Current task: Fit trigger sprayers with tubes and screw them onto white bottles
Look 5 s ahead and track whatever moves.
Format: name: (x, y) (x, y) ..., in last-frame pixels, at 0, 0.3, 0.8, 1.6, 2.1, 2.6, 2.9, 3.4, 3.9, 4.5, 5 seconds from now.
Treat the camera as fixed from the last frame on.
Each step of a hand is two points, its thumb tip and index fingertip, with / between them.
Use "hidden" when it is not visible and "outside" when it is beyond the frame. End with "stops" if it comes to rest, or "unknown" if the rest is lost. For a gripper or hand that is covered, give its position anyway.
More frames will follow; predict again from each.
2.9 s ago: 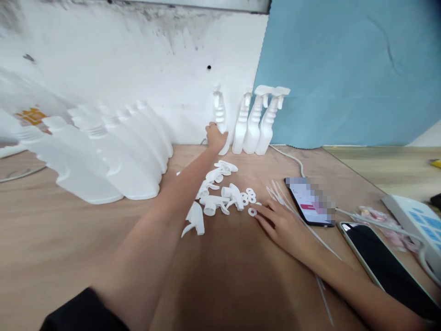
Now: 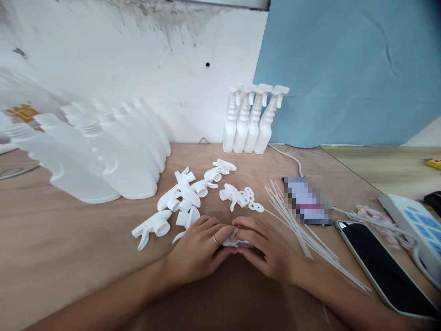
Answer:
white trigger sprayer: (234, 239) (233, 240) (233, 240) (239, 238) (237, 237) (236, 238) (234, 238) (232, 242) (236, 231) (294, 196) (297, 192)
thin translucent dip tube: hidden hidden hidden hidden (315, 220) (295, 197) (313, 198) (332, 252) (201, 180) (232, 179) (229, 210)
left hand: (301, 250)/(299, 237) (298, 247)/(302, 235) (299, 248)/(303, 242) (297, 245)/(301, 234) (297, 242)/(302, 229) (298, 244)/(303, 227) (298, 244)/(304, 226) (299, 246)/(304, 232) (296, 239)/(297, 227) (215, 189)/(178, 165) (211, 187)/(171, 165)
right hand: (309, 247)/(299, 237) (306, 248)/(299, 239) (305, 248)/(299, 242) (338, 208)/(340, 214) (367, 182)/(364, 169) (318, 219)/(311, 223) (313, 226)/(306, 232) (304, 232)/(304, 244) (302, 242)/(303, 217) (360, 196)/(361, 191) (370, 185)/(359, 184)

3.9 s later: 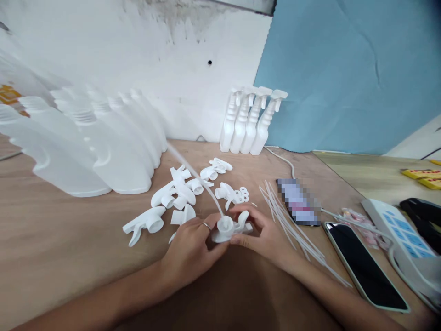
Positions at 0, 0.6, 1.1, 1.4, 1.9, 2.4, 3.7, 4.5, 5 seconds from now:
white trigger sprayer: (231, 228) (292, 195) (294, 191) (295, 189) (316, 182) (319, 183) (275, 211) (269, 218) (272, 220)
white plastic bottle: (116, 154) (116, 154) (107, 154) (115, 161) (151, 177) (158, 179) (190, 214) (192, 225) (191, 226)
thin translucent dip tube: (196, 175) (228, 175) (224, 207) (230, 196) (253, 169) (256, 174) hidden hidden hidden
left hand: (291, 237)/(292, 225) (210, 184)/(172, 157) (205, 182)/(164, 157) (210, 184)/(174, 163) (212, 192)/(210, 173) (215, 195)/(206, 174) (246, 216)/(231, 190) (238, 211)/(235, 197) (237, 211)/(235, 198)
right hand: (297, 240)/(298, 216) (355, 196)/(355, 192) (364, 187)/(354, 186) (366, 185)/(354, 182) (387, 182)/(374, 176) (387, 183)/(376, 177) (328, 224)/(334, 202) (322, 221)/(324, 209) (319, 229)/(325, 208)

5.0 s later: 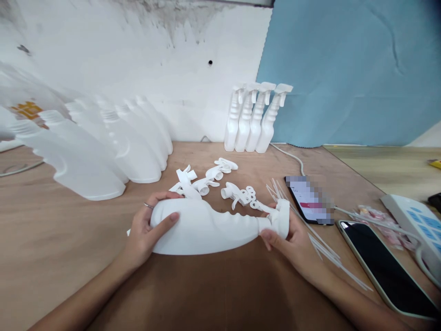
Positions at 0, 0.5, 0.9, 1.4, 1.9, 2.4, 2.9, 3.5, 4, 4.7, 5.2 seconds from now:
white trigger sprayer: (278, 220) (284, 223) (279, 220) (273, 238) (272, 238) (270, 128) (200, 93) (223, 91) stops
white trigger sprayer: (234, 192) (234, 192) (234, 192) (234, 192) (234, 192) (234, 192) (234, 192) (234, 192) (234, 192) (243, 233) (240, 234)
white plastic bottle: (200, 227) (199, 231) (195, 223) (162, 245) (165, 238) (207, 172) (207, 129) (220, 125) (221, 129) stops
left hand: (243, 211)/(241, 199) (242, 214)/(238, 202) (240, 206)/(239, 193) (298, 263)/(326, 214) (298, 255)/(314, 224) (273, 174)/(263, 155) (277, 128)/(268, 127) (286, 124)/(280, 126) (309, 182)/(306, 169) (302, 252)/(310, 231) (300, 246)/(306, 227)
right hand: (326, 229)/(331, 207) (329, 233)/(334, 236) (332, 218)/(325, 224) (327, 238)/(320, 246) (326, 240)/(325, 254) (339, 209)/(329, 194) (324, 219)/(314, 208) (324, 222)/(315, 199) (325, 221)/(318, 200) (332, 221)/(321, 218) (331, 227)/(323, 224)

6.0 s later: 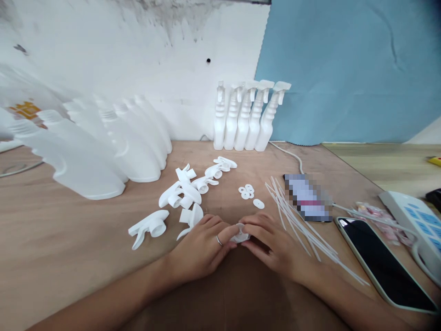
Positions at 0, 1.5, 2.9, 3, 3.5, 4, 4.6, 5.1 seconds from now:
white trigger sprayer: (240, 234) (243, 233) (241, 235) (240, 234) (238, 237) (235, 239) (241, 225) (281, 199)
thin translucent dip tube: hidden hidden (293, 172) (296, 171) (329, 187) (336, 211) (291, 151) (244, 170)
left hand: (301, 247)/(308, 234) (296, 241)/(304, 223) (298, 242)/(307, 221) (297, 243)/(308, 221) (298, 245)/(310, 217) (301, 245)/(310, 219) (296, 235)/(302, 222) (206, 177)/(179, 155)
right hand: (314, 240)/(306, 232) (346, 206)/(339, 189) (304, 220)/(312, 229) (304, 218)/(312, 228) (308, 226)/(314, 234) (305, 227)/(315, 236) (305, 240)/(305, 211) (345, 199)/(349, 193)

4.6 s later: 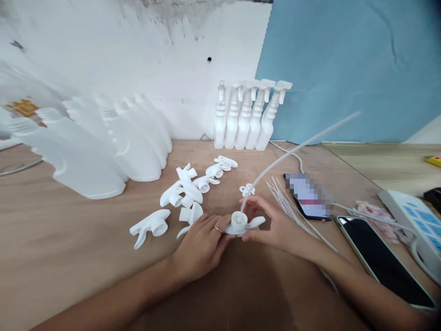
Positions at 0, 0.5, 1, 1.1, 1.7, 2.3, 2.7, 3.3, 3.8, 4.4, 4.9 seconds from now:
white trigger sprayer: (243, 224) (282, 198) (306, 183) (318, 182) (325, 183) (330, 183) (323, 186) (274, 212) (274, 215) (276, 216) (276, 218)
white plastic bottle: (74, 164) (74, 164) (71, 156) (114, 160) (167, 188) (168, 190) (178, 197) (202, 222) (205, 224) (206, 227) (205, 228)
thin translucent dip tube: (293, 151) (245, 170) (247, 170) (254, 190) (260, 193) (263, 194) (269, 194) hidden hidden hidden hidden
left hand: (298, 235)/(304, 221) (208, 176)/(180, 155) (192, 178)/(135, 161) (205, 186)/(162, 164) (225, 200)/(225, 183) (225, 201)/(225, 186) (230, 214)/(233, 192) (251, 239)/(265, 216) (255, 242)/(269, 219) stops
right hand: (307, 239)/(307, 210) (347, 198)/(350, 193) (381, 176)/(369, 174) (391, 173)/(384, 175) (399, 171)/(391, 174) (404, 171)/(394, 174) (397, 175)/(384, 180) (346, 206)/(335, 201) (327, 226)/(333, 202) (326, 223)/(332, 202) (327, 227)/(331, 196)

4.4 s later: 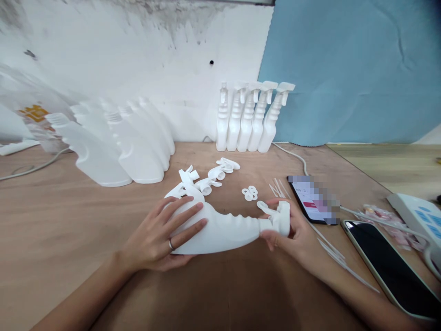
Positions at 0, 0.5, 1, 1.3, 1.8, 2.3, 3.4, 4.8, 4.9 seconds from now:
white trigger sprayer: (278, 219) (278, 220) (279, 218) (266, 220) (264, 224) (265, 227) (207, 91) (217, 88) (218, 89)
white plastic bottle: (208, 230) (207, 231) (210, 228) (195, 236) (183, 237) (181, 240) (209, 128) (217, 124) (217, 125)
left hand: (259, 246)/(272, 223) (259, 247)/(272, 223) (263, 244)/(276, 223) (297, 260)/(306, 219) (304, 246)/(309, 218) (316, 256)/(318, 208) (277, 128)/(270, 125) (285, 129)/(282, 126) (292, 148)/(288, 146)
right hand: (328, 226)/(335, 204) (330, 230)/(334, 198) (330, 216)/(336, 224) (319, 223)/(321, 230) (316, 230)/(324, 239) (319, 230)/(322, 238) (325, 218)/(316, 205) (332, 213)/(320, 205) (331, 212)/(321, 204)

